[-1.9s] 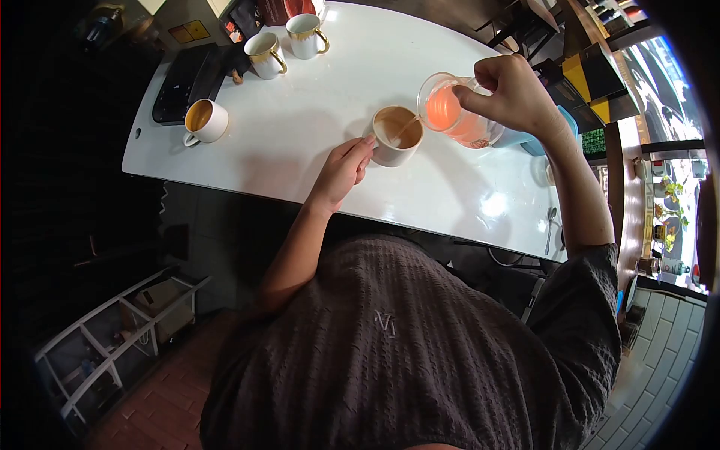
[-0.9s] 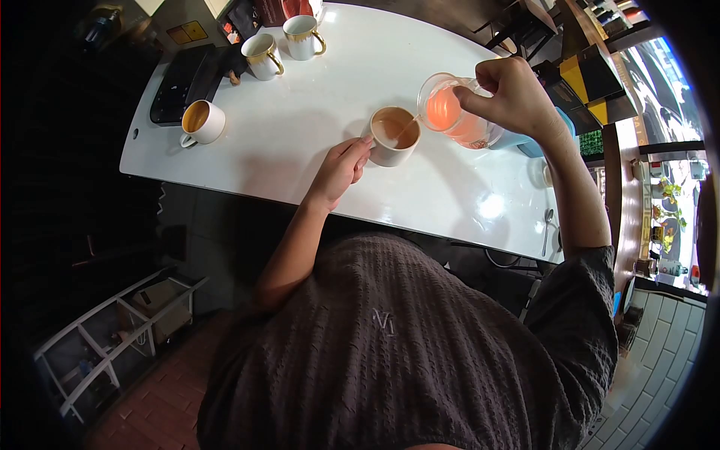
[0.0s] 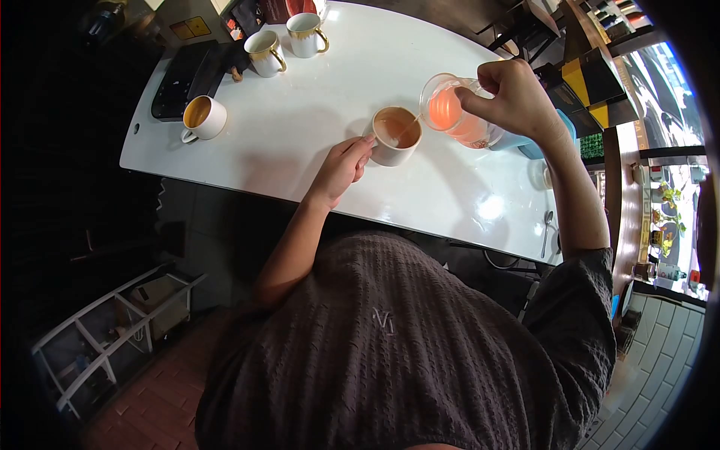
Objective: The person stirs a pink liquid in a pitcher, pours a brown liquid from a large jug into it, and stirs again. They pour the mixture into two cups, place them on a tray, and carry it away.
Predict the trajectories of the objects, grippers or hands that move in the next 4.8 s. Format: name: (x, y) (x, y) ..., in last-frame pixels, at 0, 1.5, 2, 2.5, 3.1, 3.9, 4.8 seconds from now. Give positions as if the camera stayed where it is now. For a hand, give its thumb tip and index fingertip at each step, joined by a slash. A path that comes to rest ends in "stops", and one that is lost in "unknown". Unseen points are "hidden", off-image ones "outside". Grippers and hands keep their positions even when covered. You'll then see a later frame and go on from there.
clear glass pitcher: (462, 112) (459, 119) (456, 114) (445, 104) (439, 97) (395, 92) (344, 103)
cream ceramic mug: (395, 136) (396, 139) (393, 135) (387, 129) (380, 125) (348, 127) (311, 141)
left hand: (370, 134)/(360, 157) (371, 139)/(364, 162) (367, 135)/(360, 159) (362, 128)/(353, 153) (353, 123)/(350, 148) (322, 133)/(325, 156) (289, 150)/(295, 172)
right hand: (467, 90)/(507, 94) (463, 99)/(498, 100) (458, 93)/(491, 94) (446, 81)/(492, 81) (439, 72)/(473, 70) (391, 70)/(423, 58) (331, 82)/(376, 59)

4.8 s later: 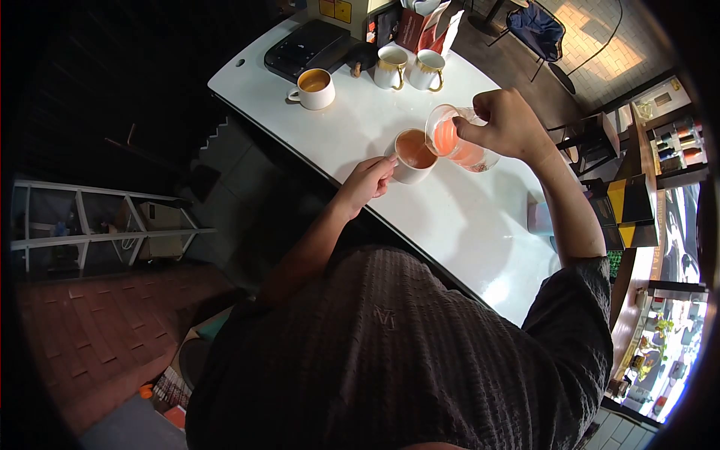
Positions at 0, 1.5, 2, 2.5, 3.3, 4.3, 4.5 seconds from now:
clear glass pitcher: (462, 139) (430, 133) (446, 152) (475, 160) (498, 173) (533, 210) (531, 239)
cream ceramic mug: (413, 155) (381, 147) (396, 155) (424, 160) (447, 168) (458, 161) (456, 149)
left hand: (392, 153)/(388, 172) (365, 143)/(354, 162) (380, 151)/(365, 166) (406, 158)/(394, 176) (428, 167)/(417, 183) (438, 159)/(432, 171) (438, 148)/(433, 160)
right hand: (463, 120)/(496, 121) (433, 116)/(469, 123) (450, 137)/(484, 148) (480, 143)/(512, 154) (501, 161)/(523, 167) (556, 214)/(555, 243) (557, 247)/(549, 272)

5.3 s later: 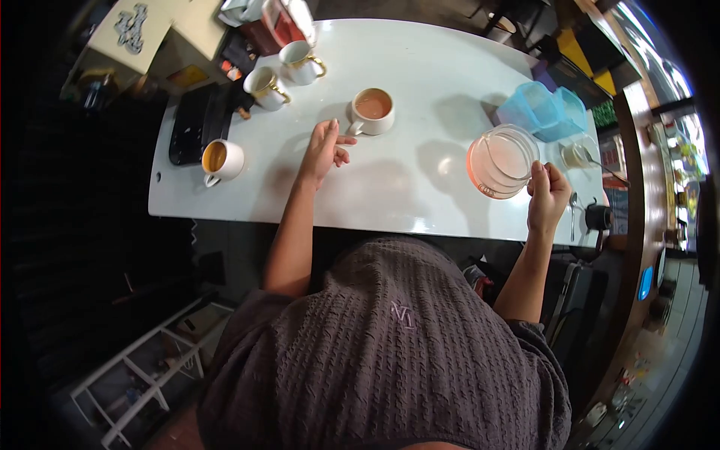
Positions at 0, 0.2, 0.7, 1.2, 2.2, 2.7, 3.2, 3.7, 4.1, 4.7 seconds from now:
clear glass pitcher: (502, 162) (465, 141) (376, 126) (379, 113) (388, 102) (384, 106) (388, 108) (392, 111) stops
white mug with yellow interior: (223, 159) (223, 159) (223, 162) (248, 161) (347, 141) (351, 145) (355, 148) stops
left hand: (332, 118)/(342, 128) (259, 143)/(257, 143) (207, 165)/(216, 174) (231, 172)/(246, 188) (322, 150)/(328, 171) (327, 152)/(334, 173) (332, 153)/(337, 175) (337, 155)/(342, 176) stops
right hand: (533, 158)/(539, 185) (499, 130)/(510, 156) (407, 101)/(430, 125) (402, 78)/(441, 96) (381, 79)/(425, 58) (371, 86)/(417, 62) unknown

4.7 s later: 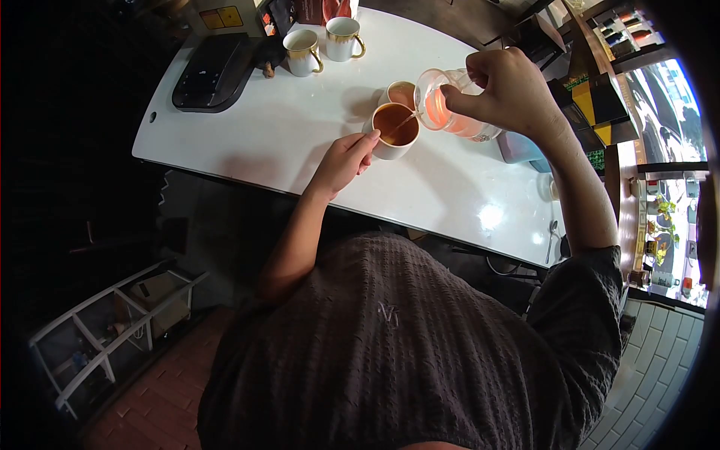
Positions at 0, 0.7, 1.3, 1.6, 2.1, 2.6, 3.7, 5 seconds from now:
clear glass pitcher: (458, 107) (458, 107) (463, 104) (466, 102) (472, 105) (481, 111) (482, 122) (463, 117)
white mug with yellow interior: (394, 130) (391, 128) (398, 130) (405, 134) (414, 133) (420, 128) (428, 138) (415, 140)
left hand: (376, 130)/(375, 151) (373, 130)/(370, 150) (380, 130)/(379, 152) (387, 133)/(384, 156) (398, 132)/(393, 155) (406, 127)/(406, 148) (413, 136)/(411, 158) (398, 137)/(392, 162)
right hand: (452, 90)/(492, 89) (454, 93)/(486, 88) (459, 86)/(500, 86) (462, 86)/(502, 87) (468, 89)/(506, 90) (479, 93)/(513, 96) (481, 105)/(511, 105) (455, 105)/(485, 97)

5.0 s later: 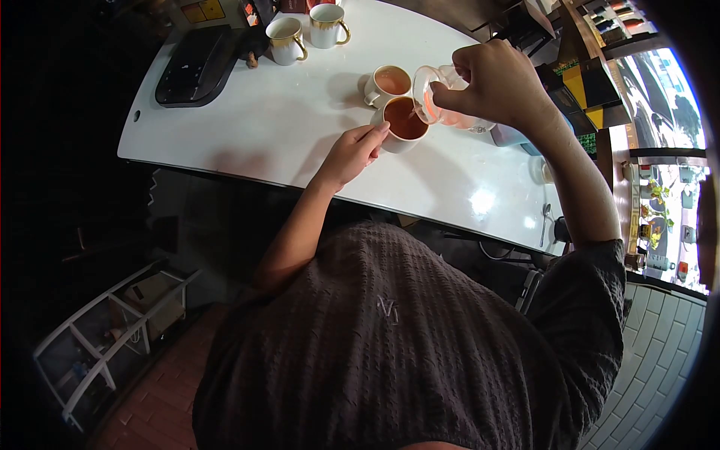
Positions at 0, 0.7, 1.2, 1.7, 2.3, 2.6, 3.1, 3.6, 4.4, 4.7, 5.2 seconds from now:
clear glass pitcher: (452, 98) (447, 92) (442, 90) (446, 92) (456, 99) (470, 90) (454, 63) (431, 66) (423, 65) stops
white mug with yellow interior: (403, 124) (398, 119) (396, 117) (399, 119) (408, 125) (394, 127) (345, 123) (335, 127) (318, 133) stops
left hand: (385, 121)/(380, 147) (381, 116)/(379, 139) (378, 112)/(377, 135) (381, 113)/(378, 136) (391, 118)/(389, 140) (374, 121)/(372, 142) (323, 127)/(319, 153) unknown
right hand: (443, 86)/(475, 77) (438, 78)/(470, 70) (428, 83)/(458, 65) (430, 87)/(460, 68) (449, 85)/(482, 77) (474, 59)/(511, 68) (449, 37)/(483, 42) (418, 51)/(439, 45) (407, 54)/(423, 42) stops

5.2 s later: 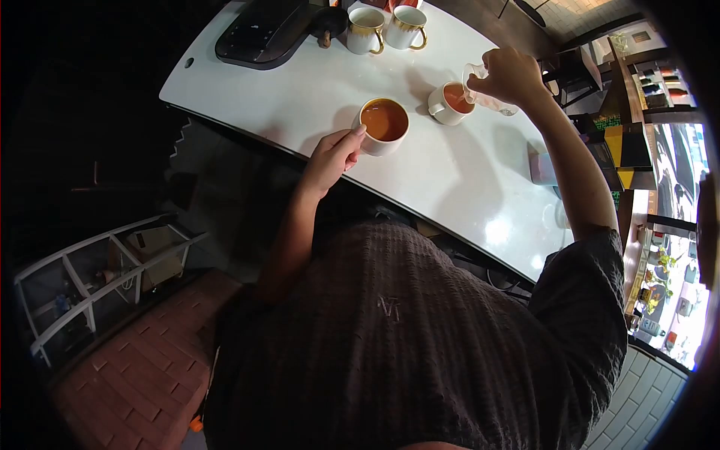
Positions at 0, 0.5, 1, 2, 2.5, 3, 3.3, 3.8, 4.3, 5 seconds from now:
clear glass pitcher: (491, 89) (493, 90) (499, 88) (494, 97) (528, 114) (575, 147) (590, 167) (599, 201) (596, 223) (603, 243)
white mug with yellow interior: (382, 126) (388, 128) (398, 130) (449, 138) (475, 149) (503, 163) (514, 173) (528, 194) (534, 216) (535, 224)
left hand: (360, 125)/(357, 149) (366, 126)/(364, 151) (375, 128)/(372, 152) (428, 128)/(421, 147) (458, 135)/(447, 154) (490, 148)/(477, 163) (503, 159)/(491, 172) (520, 180)/(509, 191) (528, 203)/(513, 210) (528, 210)/(517, 218)
right hand: (477, 79)/(493, 70) (481, 78)/(497, 71) (491, 74)/(515, 76) (500, 136)/(513, 121) (529, 160)/(544, 148) (564, 184)/(586, 186) (576, 199)/(595, 205) (582, 225)/(598, 232) (578, 249)/(590, 252) (592, 257)/(596, 275)

